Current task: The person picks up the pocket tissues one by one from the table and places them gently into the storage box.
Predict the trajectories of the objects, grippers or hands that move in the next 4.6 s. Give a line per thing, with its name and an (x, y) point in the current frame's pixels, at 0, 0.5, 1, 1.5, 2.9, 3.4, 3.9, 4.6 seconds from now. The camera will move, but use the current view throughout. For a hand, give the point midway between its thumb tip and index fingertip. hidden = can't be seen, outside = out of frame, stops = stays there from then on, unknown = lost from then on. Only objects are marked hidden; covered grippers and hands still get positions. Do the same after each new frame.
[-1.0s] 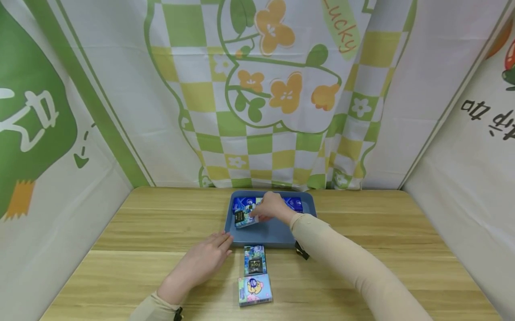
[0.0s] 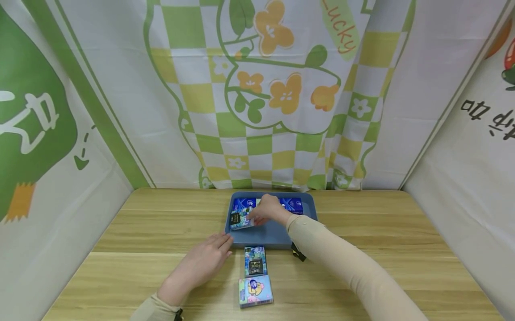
right hand: (243, 217) (243, 217) (243, 218) (246, 219) (247, 218) (248, 220) (250, 221) (251, 235)

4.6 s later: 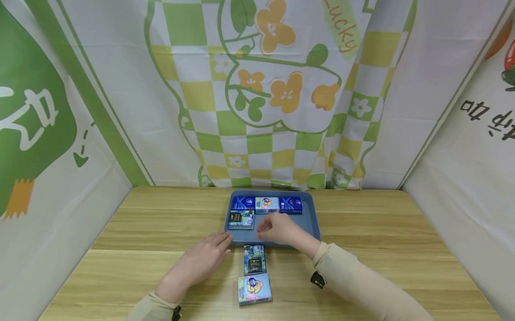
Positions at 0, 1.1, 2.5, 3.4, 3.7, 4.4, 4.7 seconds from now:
right hand: (250, 233) (259, 261) (258, 280) (258, 288) stops

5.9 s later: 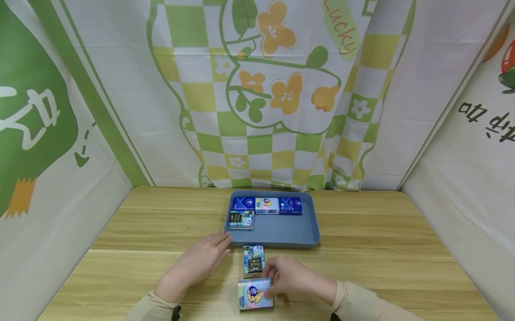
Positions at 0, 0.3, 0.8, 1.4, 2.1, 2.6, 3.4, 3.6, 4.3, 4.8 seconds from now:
light blue cartoon tissue pack: (255, 294) (257, 284) (261, 264) (268, 243) (267, 231) (266, 223) (269, 218) stops
right hand: (258, 286) (259, 276) (263, 255) (268, 236) (268, 225) (266, 216) stops

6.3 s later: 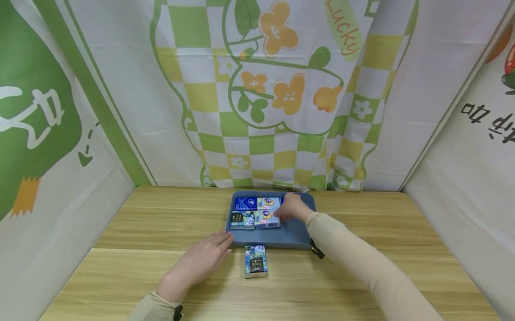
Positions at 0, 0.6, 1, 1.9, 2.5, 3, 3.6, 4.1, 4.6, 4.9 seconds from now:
right hand: (271, 211) (272, 213) (271, 214) (271, 211) (273, 210) (272, 213) (266, 219) (264, 226) (262, 237) (260, 244)

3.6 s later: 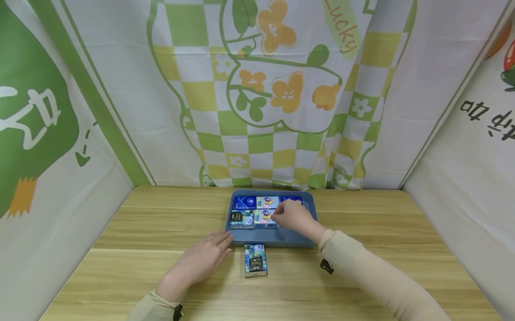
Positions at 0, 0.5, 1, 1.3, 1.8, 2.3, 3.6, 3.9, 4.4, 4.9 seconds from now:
right hand: (265, 218) (263, 225) (261, 236) (259, 243) (257, 254) (254, 257) (253, 267) stops

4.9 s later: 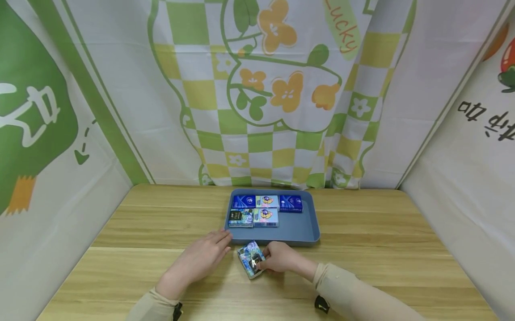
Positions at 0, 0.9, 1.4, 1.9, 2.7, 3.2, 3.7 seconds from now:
blue-green floral tissue pack with black label: (252, 259) (255, 258) (257, 251) (261, 244) (271, 233) (276, 227) (281, 221)
right hand: (254, 264) (256, 258) (259, 250) (262, 241) (271, 228) (278, 221) (280, 217)

